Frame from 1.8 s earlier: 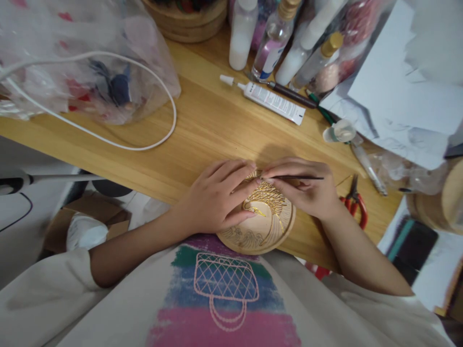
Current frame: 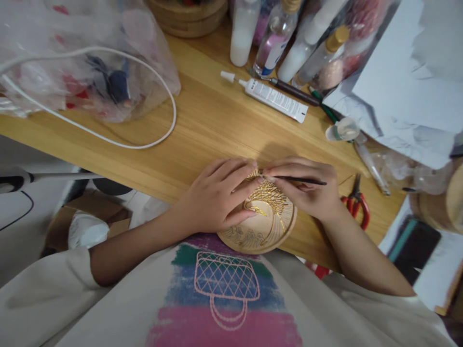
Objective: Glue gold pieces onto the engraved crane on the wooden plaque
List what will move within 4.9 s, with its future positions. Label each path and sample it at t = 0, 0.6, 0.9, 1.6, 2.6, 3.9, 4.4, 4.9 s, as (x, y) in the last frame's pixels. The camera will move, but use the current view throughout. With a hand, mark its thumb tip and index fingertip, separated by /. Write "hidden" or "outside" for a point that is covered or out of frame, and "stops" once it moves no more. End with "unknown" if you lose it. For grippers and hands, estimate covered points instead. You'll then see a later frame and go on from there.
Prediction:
black tweezers: (294, 178) (294, 177) (294, 179) (297, 175) (293, 180) (304, 157) stops
left hand: (255, 211)/(262, 181) (255, 210)/(261, 180) (255, 210)/(262, 180) (256, 210)/(260, 181) (255, 210)/(261, 180) (247, 202)/(257, 179) (248, 200)/(253, 177) (248, 201)/(253, 178)
right hand: (270, 180)/(263, 179) (269, 180)/(264, 178) (269, 180)/(263, 180) (272, 177)/(266, 176) (269, 182)/(261, 181) (277, 159)/(277, 156) stops

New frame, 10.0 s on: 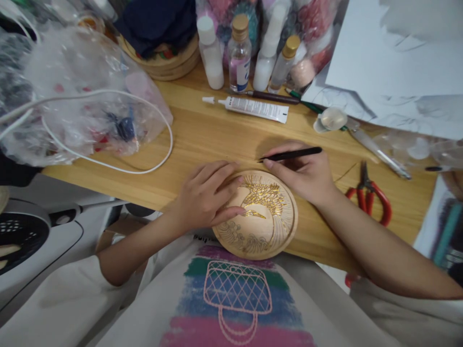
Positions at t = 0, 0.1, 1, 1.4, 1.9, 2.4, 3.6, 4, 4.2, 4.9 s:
black tweezers: (291, 154) (291, 154) (291, 154) (289, 155) (288, 154) (287, 155) (278, 213) (271, 209) (271, 209) (274, 206)
left hand: (244, 210)/(243, 180) (245, 212)/(244, 180) (244, 212)/(247, 180) (245, 217)/(247, 176) (247, 223)/(253, 179) (244, 218)/(250, 176) (249, 217)/(251, 177) stops
right hand: (263, 162)/(262, 159) (264, 162)/(262, 159) (263, 162)/(262, 159) (263, 162)/(261, 159) (263, 162)/(261, 159) (263, 163)/(261, 159) (274, 209)/(260, 191) (267, 204)/(255, 189) stops

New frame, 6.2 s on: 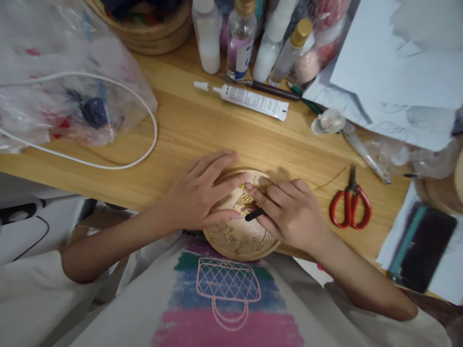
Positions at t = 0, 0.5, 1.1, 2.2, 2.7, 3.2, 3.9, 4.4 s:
black tweezers: (260, 211) (261, 211) (260, 211) (259, 210) (260, 210) (359, 157) (357, 174) (338, 159)
left hand: (240, 216)/(244, 177) (241, 220)/(245, 181) (242, 219)/(245, 180) (238, 211)/(244, 180) (240, 215)/(245, 179) (222, 180)/(234, 169) (219, 176)/(227, 174) (219, 174)/(227, 171)
right hand: (255, 208)/(250, 189) (254, 208)/(248, 186) (255, 206)/(247, 187) (253, 208)/(246, 186) (253, 207)/(246, 187) (346, 154)/(339, 154) (341, 176)/(343, 185) (326, 165)/(340, 159)

